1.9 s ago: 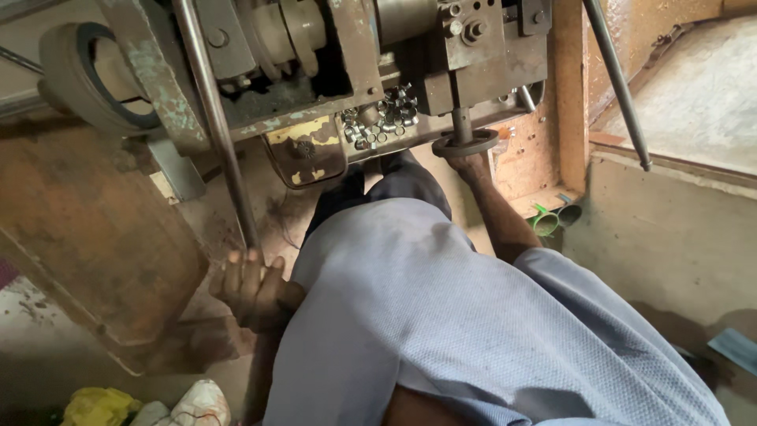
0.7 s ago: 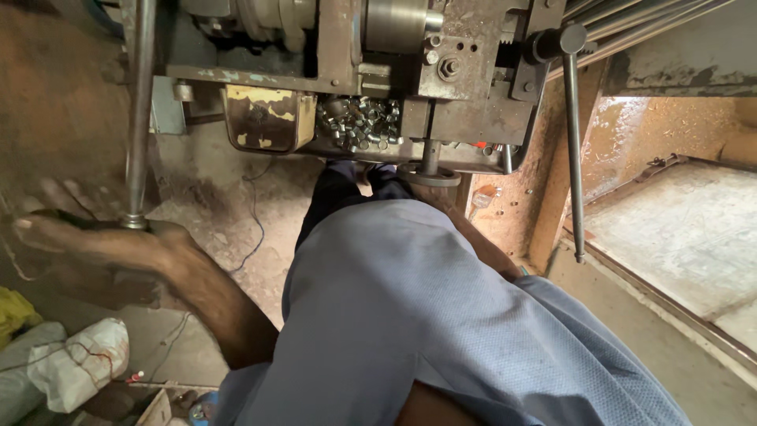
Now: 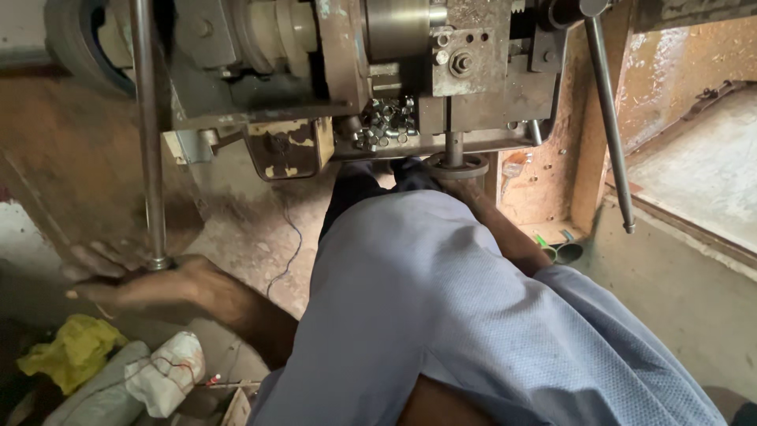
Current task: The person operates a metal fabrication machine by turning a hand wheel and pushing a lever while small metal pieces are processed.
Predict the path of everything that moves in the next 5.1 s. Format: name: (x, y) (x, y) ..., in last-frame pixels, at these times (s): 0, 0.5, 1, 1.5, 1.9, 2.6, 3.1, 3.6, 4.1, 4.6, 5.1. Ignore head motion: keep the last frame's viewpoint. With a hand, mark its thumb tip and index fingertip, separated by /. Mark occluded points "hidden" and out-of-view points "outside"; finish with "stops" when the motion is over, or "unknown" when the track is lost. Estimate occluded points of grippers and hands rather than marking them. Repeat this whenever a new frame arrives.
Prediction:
long steel lever: (149, 133) (144, 129) (130, 120) (123, 104) (119, 93) (115, 78) (107, 63) (102, 65) (96, 68) (107, 56) (117, 55)
metal hand wheel: (455, 164) (454, 169) (458, 168) (449, 170) (447, 177) (442, 172) (437, 170) (436, 175) stops
left hand: (80, 300)/(65, 272) (71, 319)/(57, 289) (51, 325)/(41, 301) (21, 297)/(10, 275) (4, 275)/outside outside outside outside outside (25, 189)/outside (59, 192)/outside
right hand: (426, 176)/(422, 165) (428, 167)/(437, 169) (430, 169)/(437, 167) (415, 185)/(420, 174) (421, 192)/(417, 191) (429, 190)/(424, 203) (464, 185)/(451, 190) (453, 185)/(453, 181) (406, 188)/(404, 178) (423, 180)/(424, 173) (434, 177)/(437, 171)

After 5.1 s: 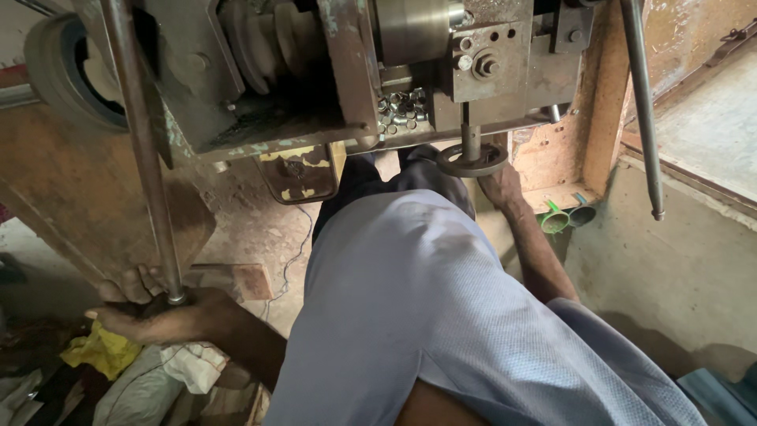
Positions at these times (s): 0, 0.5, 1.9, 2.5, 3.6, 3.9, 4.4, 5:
long steel lever: (144, 147) (145, 140) (130, 139) (127, 145) (131, 146) (131, 147) (150, 146) (140, 141)
left hand: (145, 298)/(93, 315) (139, 306)/(89, 313) (70, 325)/(69, 295) (65, 324)/(63, 298) (96, 324)/(58, 319) (136, 292)/(68, 327) (130, 302)/(80, 332) (105, 322)/(58, 331)
right hand: (476, 163)/(477, 153) (434, 168)/(436, 163) (520, 161)/(484, 170) (536, 155)/(501, 184) (475, 159)/(470, 166) (438, 178)/(440, 174) (442, 172)/(443, 165) (491, 170)/(483, 158)

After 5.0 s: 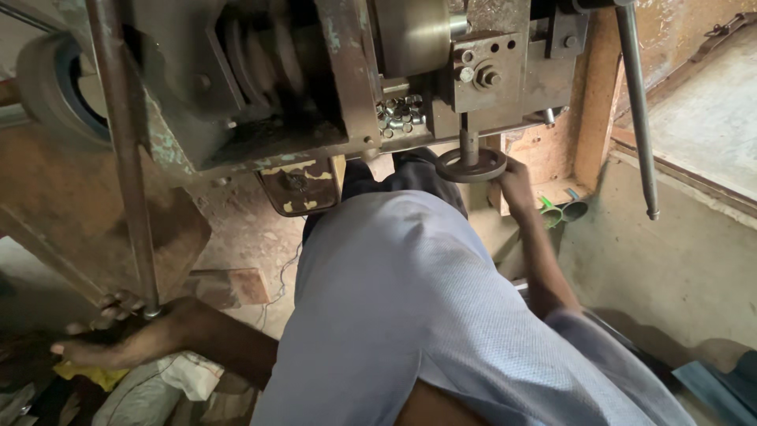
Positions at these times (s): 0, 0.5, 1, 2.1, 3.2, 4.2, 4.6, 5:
long steel lever: (128, 154) (123, 154) (120, 157) (124, 170) (123, 156) (119, 157) (129, 151) (117, 143)
left hand: (97, 339)/(49, 350) (75, 354)/(51, 336) (121, 314)/(62, 345) (85, 351)/(61, 340) (65, 354)/(63, 318) (65, 357)/(66, 315) (101, 342)/(61, 331) (64, 347)/(61, 310)
right hand: (483, 174)/(475, 162) (513, 160)/(481, 167) (524, 157)/(491, 188) (451, 189)/(448, 189) (492, 168)/(473, 168) (525, 152)/(493, 184) (457, 174)/(454, 176) (467, 192)/(459, 192)

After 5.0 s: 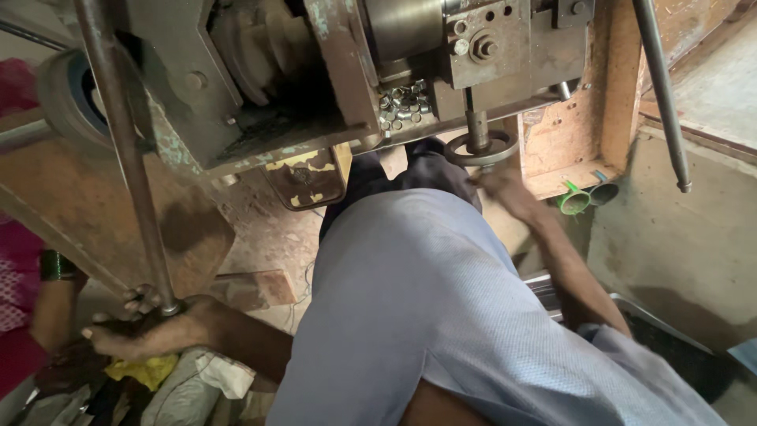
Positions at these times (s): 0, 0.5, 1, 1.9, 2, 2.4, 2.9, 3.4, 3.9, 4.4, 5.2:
left hand: (93, 345)/(90, 311) (114, 343)/(105, 316) (86, 337)/(102, 313) (87, 342)/(90, 319) (86, 342)/(91, 319) (84, 340)/(96, 317) (88, 343)/(90, 319) (95, 337)/(98, 309) (95, 344)/(92, 318) stops
right hand: (479, 178)/(471, 179) (460, 156)/(465, 149) (491, 181)/(481, 185) (535, 136)/(501, 166) (534, 136)/(504, 171) (539, 133)/(509, 169) (459, 158)/(456, 157) (457, 167)/(452, 162) (451, 170)/(449, 161) (495, 152)/(479, 173) (536, 130)/(505, 167)

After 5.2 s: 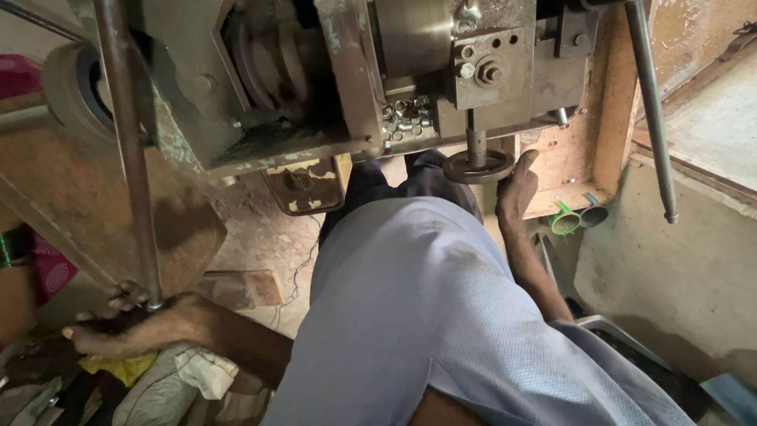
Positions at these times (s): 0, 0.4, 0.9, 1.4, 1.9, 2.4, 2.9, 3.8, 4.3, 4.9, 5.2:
left hand: (80, 342)/(82, 310) (88, 344)/(70, 319) (87, 340)/(94, 312) (66, 335)/(89, 315) (75, 339)/(70, 311) stops
right hand: (535, 152)/(503, 185) (445, 175)/(448, 168) (457, 175)/(460, 166) (479, 178)/(480, 161) (520, 160)/(488, 163) (536, 154)/(501, 182) (463, 168)/(460, 166) (485, 177)/(478, 176) (524, 156)/(488, 162) (532, 152)/(500, 183) (445, 172)/(448, 163)

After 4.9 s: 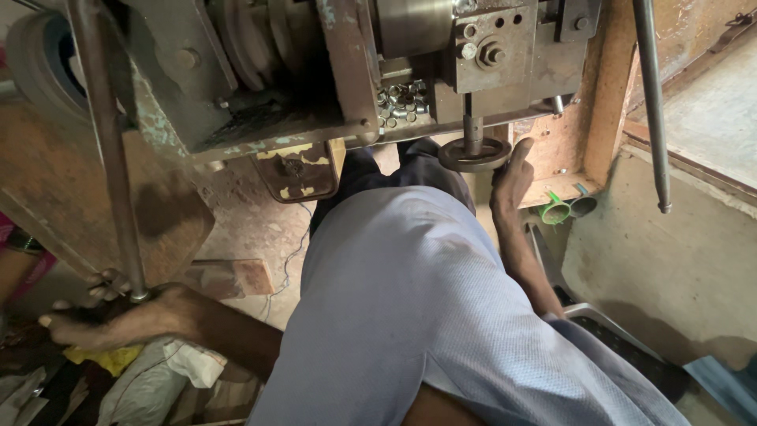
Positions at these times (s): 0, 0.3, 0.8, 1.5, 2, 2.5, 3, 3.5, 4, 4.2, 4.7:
left hand: (61, 332)/(65, 298) (55, 330)/(61, 299) (148, 308)/(70, 323) (61, 335)/(46, 306) (60, 333)/(64, 301) (59, 335)/(64, 296) (68, 340)/(53, 308) (68, 340)/(55, 303) (136, 314)/(59, 315) (106, 326)/(47, 315) (91, 317)/(57, 316)
right hand: (532, 141)/(498, 173) (442, 160)/(446, 151) (448, 163)/(455, 153) (446, 173)/(447, 164) (531, 143)/(494, 161) (498, 153)/(481, 167) (471, 182)/(462, 185) (445, 173)/(444, 173) (485, 158)/(470, 174) (529, 149)/(492, 150) (537, 142)/(503, 174)

